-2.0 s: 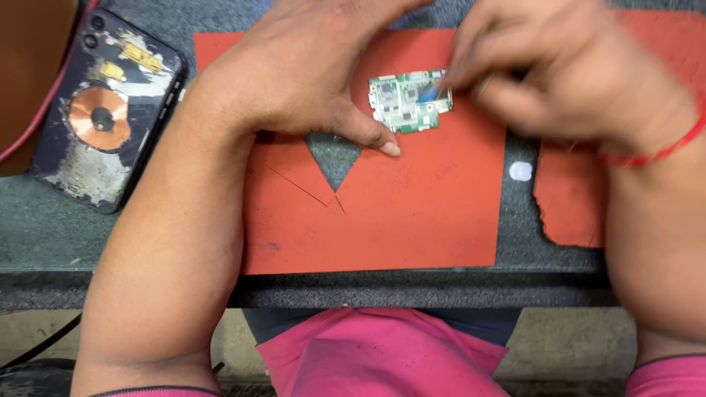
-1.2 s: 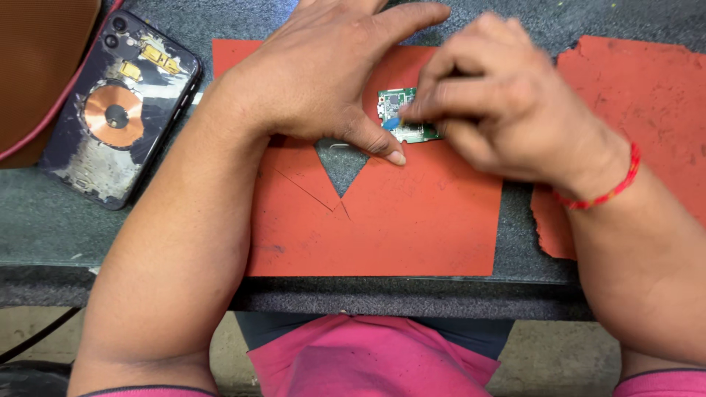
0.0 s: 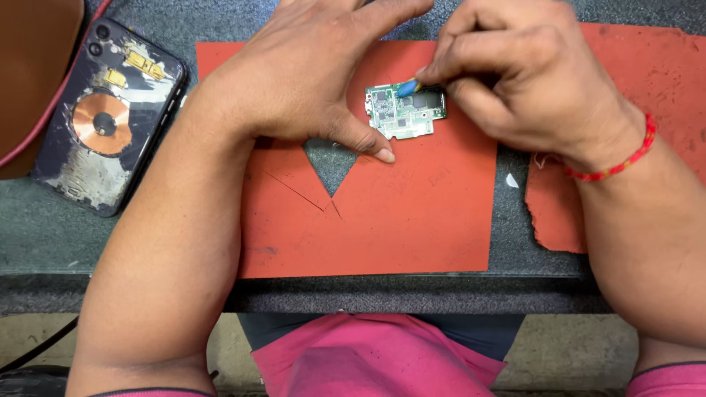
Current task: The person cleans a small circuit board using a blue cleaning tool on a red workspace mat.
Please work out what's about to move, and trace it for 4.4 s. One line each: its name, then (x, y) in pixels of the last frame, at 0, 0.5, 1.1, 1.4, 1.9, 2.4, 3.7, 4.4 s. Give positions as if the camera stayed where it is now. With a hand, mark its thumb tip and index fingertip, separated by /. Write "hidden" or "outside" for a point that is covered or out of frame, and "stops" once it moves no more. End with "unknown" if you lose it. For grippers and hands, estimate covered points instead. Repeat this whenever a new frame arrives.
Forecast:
small green circuit board: (405, 109) (404, 110) (399, 112) (403, 119) (406, 113) (406, 116) (411, 119) (411, 124)
blue and green toothbrush: (410, 87) (418, 88) (391, 133) (388, 113) (411, 113) (425, 123) (433, 123) (439, 115)
left hand: (377, 159)/outside (376, 161)/(418, 6) (378, 161)/(424, 5) (377, 164)/(423, 12) (375, 165)/(425, 29) (379, 164)/(417, 77) (384, 163)/(394, 93) (384, 171)/(435, 47)
right hand: (450, 96)/(428, 97) (456, 92)/(433, 97) (446, 114)/(422, 122) (436, 114)/(414, 118) (460, 107)/(437, 110) (482, 100)/(460, 102) (482, 108)/(462, 111) (475, 111)/(459, 117)

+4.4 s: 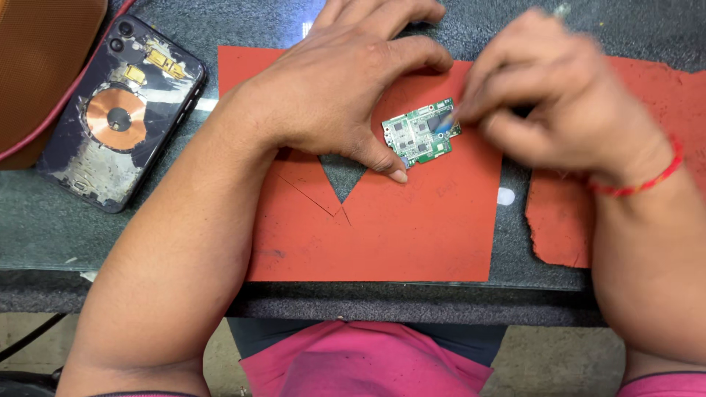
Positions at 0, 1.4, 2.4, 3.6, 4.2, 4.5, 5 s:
small green circuit board: (420, 132) (405, 141) (424, 137) (427, 135) (423, 136) (417, 139) (411, 136)
blue and green toothbrush: (447, 125) (393, 154) (447, 119) (458, 110) (428, 119) (399, 135) (393, 139)
left hand: (392, 177)/(446, 60) (392, 189)/(450, 54) (392, 184)/(447, 52) (397, 177)/(451, 47) (393, 180)/(449, 43) (396, 178)/(455, 41) (394, 174)/(452, 34)
right hand: (482, 121)/(467, 126) (440, 140)/(424, 144) (484, 113)/(468, 111) (493, 107)/(471, 109) (468, 120)/(445, 123) (451, 124)/(431, 128) (444, 131)/(417, 133)

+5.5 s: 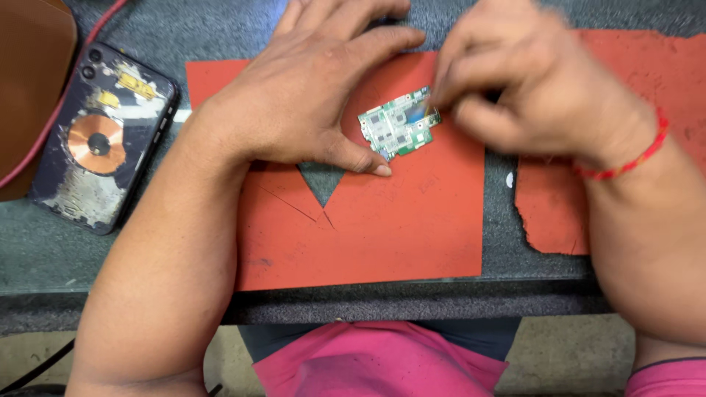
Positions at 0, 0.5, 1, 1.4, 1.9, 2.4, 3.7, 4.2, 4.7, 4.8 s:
small green circuit board: (398, 124) (399, 126) (403, 126) (409, 128) (406, 128) (407, 133) (414, 134) (411, 135) (403, 133) (414, 130)
blue and green toothbrush: (418, 112) (430, 117) (434, 119) (434, 117) (441, 108) (444, 115) (415, 108) (400, 139) (390, 146) (403, 114)
left hand: (373, 175)/(414, 37) (373, 172)/(421, 40) (372, 166)/(391, 100) (364, 164)/(402, 103) (359, 164)/(401, 105) (367, 165)/(403, 110) (386, 176)/(383, 99) (387, 175)/(386, 98) (385, 170)/(387, 103) (385, 168)/(387, 100)
right hand: (461, 111)/(446, 114) (470, 109)/(454, 112) (472, 111)/(458, 113) (472, 103)/(452, 105) (476, 108)/(454, 112) (478, 114)/(459, 115) (453, 106)/(430, 104) (454, 128)/(424, 131) (446, 131)/(423, 136) (448, 110)/(426, 110)

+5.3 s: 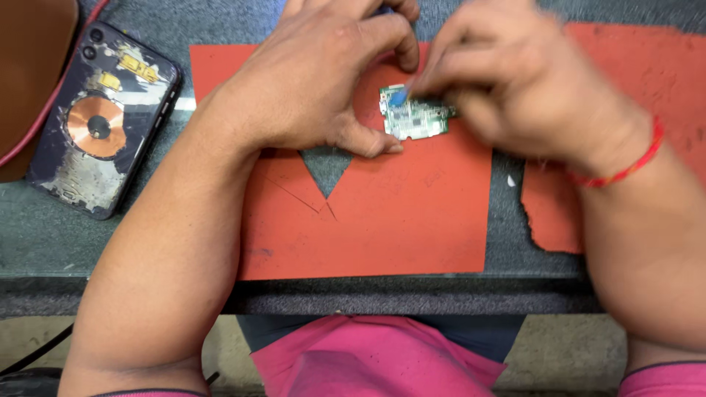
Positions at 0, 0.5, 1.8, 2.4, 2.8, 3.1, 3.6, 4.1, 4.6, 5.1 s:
small green circuit board: (416, 112) (413, 116) (422, 111) (424, 109) (419, 115) (422, 112) (425, 118) (412, 106) (401, 107) (412, 119)
blue and green toothbrush: (400, 97) (392, 115) (434, 110) (457, 82) (439, 126) (455, 112) (437, 132) (409, 138) (387, 124) (416, 97)
left hand: (382, 150)/(399, 67) (383, 152)/(414, 59) (386, 150)/(419, 79) (383, 148)/(419, 82) (385, 150)/(421, 85) (382, 149)/(414, 89) (387, 153)/(414, 84) (388, 145)/(414, 69) (392, 146)/(402, 75) (389, 152)/(382, 101)
right hand: (451, 89)/(427, 91) (439, 104)/(411, 107) (483, 95)/(462, 97) (498, 83)/(470, 85) (497, 101)/(472, 99) (493, 100)/(473, 100) (488, 111)/(463, 113) (457, 118)/(439, 118) (442, 112)/(421, 112) (456, 97)/(430, 96)

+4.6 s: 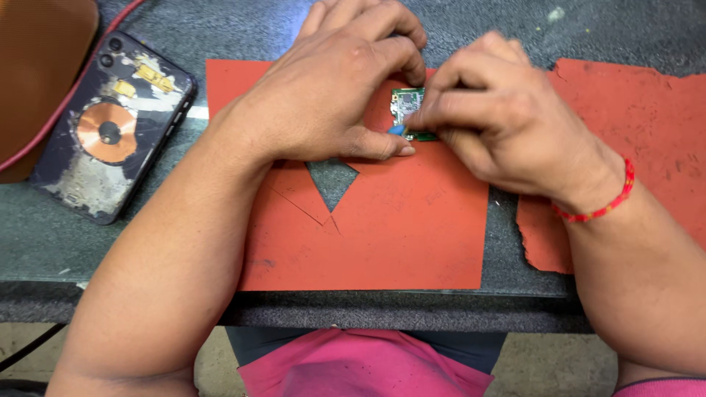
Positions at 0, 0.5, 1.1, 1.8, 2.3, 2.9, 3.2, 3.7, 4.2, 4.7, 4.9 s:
small green circuit board: (415, 112) (425, 124) (421, 195) (423, 210) (419, 219) (424, 222) (424, 219) (427, 222) (421, 228) stops
blue and green toothbrush: (399, 129) (429, 103) (427, 195) (406, 234) (404, 230) (445, 225) (411, 237) (415, 242) (413, 219) (423, 216) (443, 221)
left hand: (404, 151)/(417, 81) (401, 156)/(396, 106) (404, 219)/(394, 167) (407, 287)/(400, 248) (407, 290)/(400, 250) (410, 293)/(400, 253) stops
right hand: (455, 119)/(434, 118) (469, 105)/(443, 103) (462, 210)/(439, 196) (453, 242)/(429, 230) (446, 239)/(420, 232) (481, 246)/(451, 237) (464, 237)/(440, 231) (465, 247)/(439, 240) (452, 243)/(420, 231) (460, 242)/(429, 234) (479, 245)/(445, 237)

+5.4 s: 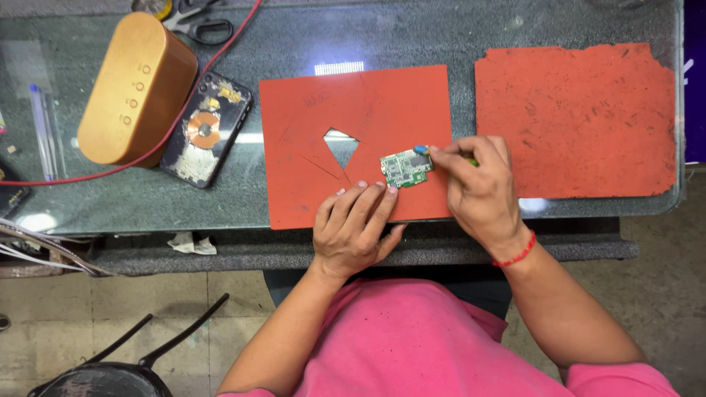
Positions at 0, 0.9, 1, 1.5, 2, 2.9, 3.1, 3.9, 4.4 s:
blue and green toothbrush: (426, 150) (442, 184) (437, 186) (424, 161) (430, 183) (420, 195) (420, 173) (419, 166) (399, 186)
right hand: (450, 172)/(429, 159) (439, 204)/(440, 163) (436, 203)/(433, 168) (432, 188)/(425, 161) (430, 200)/(424, 172) (422, 212)/(416, 184) (426, 203)/(420, 177) (419, 199)/(412, 175) (407, 202)/(398, 175)

